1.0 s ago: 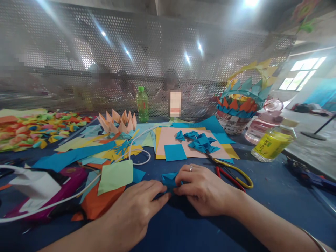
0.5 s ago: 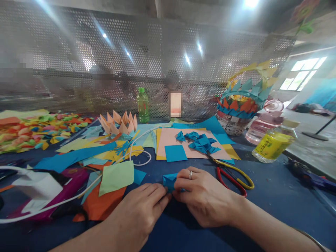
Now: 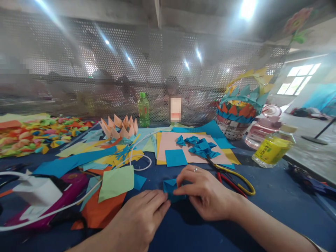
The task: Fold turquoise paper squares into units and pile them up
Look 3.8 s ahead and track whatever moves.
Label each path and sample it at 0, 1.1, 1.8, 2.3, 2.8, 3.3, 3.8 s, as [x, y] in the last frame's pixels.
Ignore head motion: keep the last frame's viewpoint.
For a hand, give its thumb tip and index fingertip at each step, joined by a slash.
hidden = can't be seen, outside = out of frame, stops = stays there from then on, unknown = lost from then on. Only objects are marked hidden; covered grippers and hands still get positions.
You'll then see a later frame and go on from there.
left hand: [151, 215]/[170, 204] [147, 214]/[173, 211] [146, 214]/[175, 207] [147, 216]/[173, 212] [151, 217]/[174, 214] [147, 216]/[174, 212] [150, 211]/[178, 210]
right hand: [192, 192]/[176, 197] [182, 200]/[176, 202] [189, 199]/[182, 207] [185, 199]/[178, 203] [188, 201]/[179, 208] stops

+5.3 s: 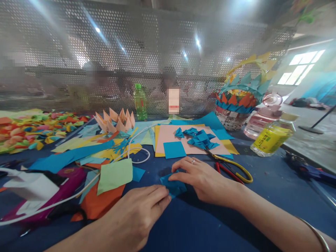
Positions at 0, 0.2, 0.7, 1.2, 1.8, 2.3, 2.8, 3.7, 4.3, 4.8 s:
folded turquoise paper unit: [173, 185] [173, 185] [171, 180] [171, 181] [172, 181] [173, 179] [173, 179] [177, 183] [171, 182] [165, 174]
left hand: [150, 212]/[174, 205] [148, 209]/[173, 203] [145, 205]/[172, 193] [143, 199]/[173, 190] [144, 202]/[170, 196] [146, 209]/[174, 195] [149, 208]/[174, 194] [148, 205]/[173, 198] [165, 181]/[169, 176] [163, 170]/[165, 174]
right hand: [192, 179]/[172, 180] [185, 178]/[179, 183] [184, 188]/[178, 191] [187, 188]/[180, 194] [190, 190]/[182, 197] [193, 191]/[182, 200] [191, 190]/[184, 202] [183, 177]/[177, 172] [177, 178]/[180, 177] [173, 176]/[172, 181]

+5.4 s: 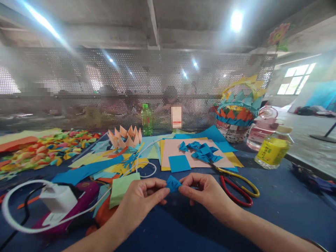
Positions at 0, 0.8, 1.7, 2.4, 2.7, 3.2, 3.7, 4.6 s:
folded turquoise paper unit: [173, 184] [173, 190] [177, 198] [175, 196] [175, 191] [175, 191] [173, 195] [175, 204]
left hand: [172, 191]/[171, 190] [172, 195]/[170, 190] [175, 203]/[167, 215] [171, 200]/[162, 211] [172, 197]/[158, 208] [167, 191]/[160, 205] [169, 192]/[168, 191] [170, 204]/[173, 200]
right hand: [178, 189]/[184, 193] [177, 193]/[181, 187] [175, 209]/[176, 210] [182, 203]/[173, 205] [182, 197]/[180, 200] [182, 197]/[183, 203] [178, 203]/[179, 204] [182, 201]/[179, 197]

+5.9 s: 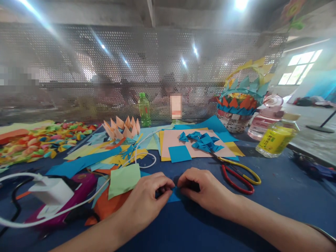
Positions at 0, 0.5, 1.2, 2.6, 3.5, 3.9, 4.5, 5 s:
folded turquoise paper unit: [174, 194] [176, 186] [178, 187] [176, 191] [179, 190] [179, 189] [178, 190] [172, 196]
left hand: [168, 190]/[175, 192] [167, 192]/[175, 200] [167, 193]/[175, 196] [162, 200]/[171, 201] [164, 204]/[175, 205] [167, 203]/[176, 207] [164, 204]/[176, 214] [170, 204]/[180, 209]
right hand: [186, 191]/[180, 191] [186, 189]/[179, 196] [186, 189]/[180, 194] [187, 197]/[184, 200] [189, 195]/[191, 201] [189, 195]/[191, 201] [182, 182]/[174, 181] [180, 186]/[177, 190]

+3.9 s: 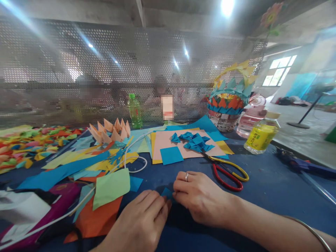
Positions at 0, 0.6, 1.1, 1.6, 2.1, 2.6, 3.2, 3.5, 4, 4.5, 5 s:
folded turquoise paper unit: [168, 194] [167, 195] [160, 203] [187, 124] [184, 134] stops
turquoise paper square: [172, 155] [172, 155] [172, 155] [172, 155] [172, 155] [170, 156] [166, 154] [153, 168] [154, 177] [158, 181] [162, 174]
left hand: [156, 210]/[167, 212] [153, 210]/[167, 220] [158, 210]/[170, 215] [153, 216]/[169, 220] [159, 217]/[167, 224] [155, 213]/[169, 219] [160, 203]/[167, 199] [148, 165]/[160, 170] [145, 165]/[162, 173] [153, 178]/[163, 165] [155, 181]/[166, 163]
right hand: [180, 198]/[182, 204] [173, 185]/[165, 185] [171, 190]/[168, 194] [190, 127]/[187, 127] [176, 149]/[176, 149] [172, 163]/[166, 155] [170, 155]/[174, 159] [158, 174]/[164, 177] [163, 189]/[161, 195] [155, 180]/[161, 187] [158, 179]/[163, 186]

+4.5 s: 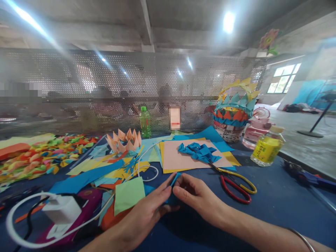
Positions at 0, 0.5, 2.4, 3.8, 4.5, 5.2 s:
turquoise paper square: [173, 190] [175, 183] [171, 194] [169, 194] [173, 187] [172, 189]
left hand: [170, 187]/[177, 175] [173, 190]/[180, 174] [173, 184]/[167, 199] [173, 185]/[175, 188] [176, 189]/[179, 186] [176, 186]/[179, 185]
right hand: [173, 189]/[177, 195] [175, 188]/[178, 195] [185, 166]/[186, 169] [180, 197]/[180, 200] [180, 185]/[191, 188] [178, 185]/[182, 176]

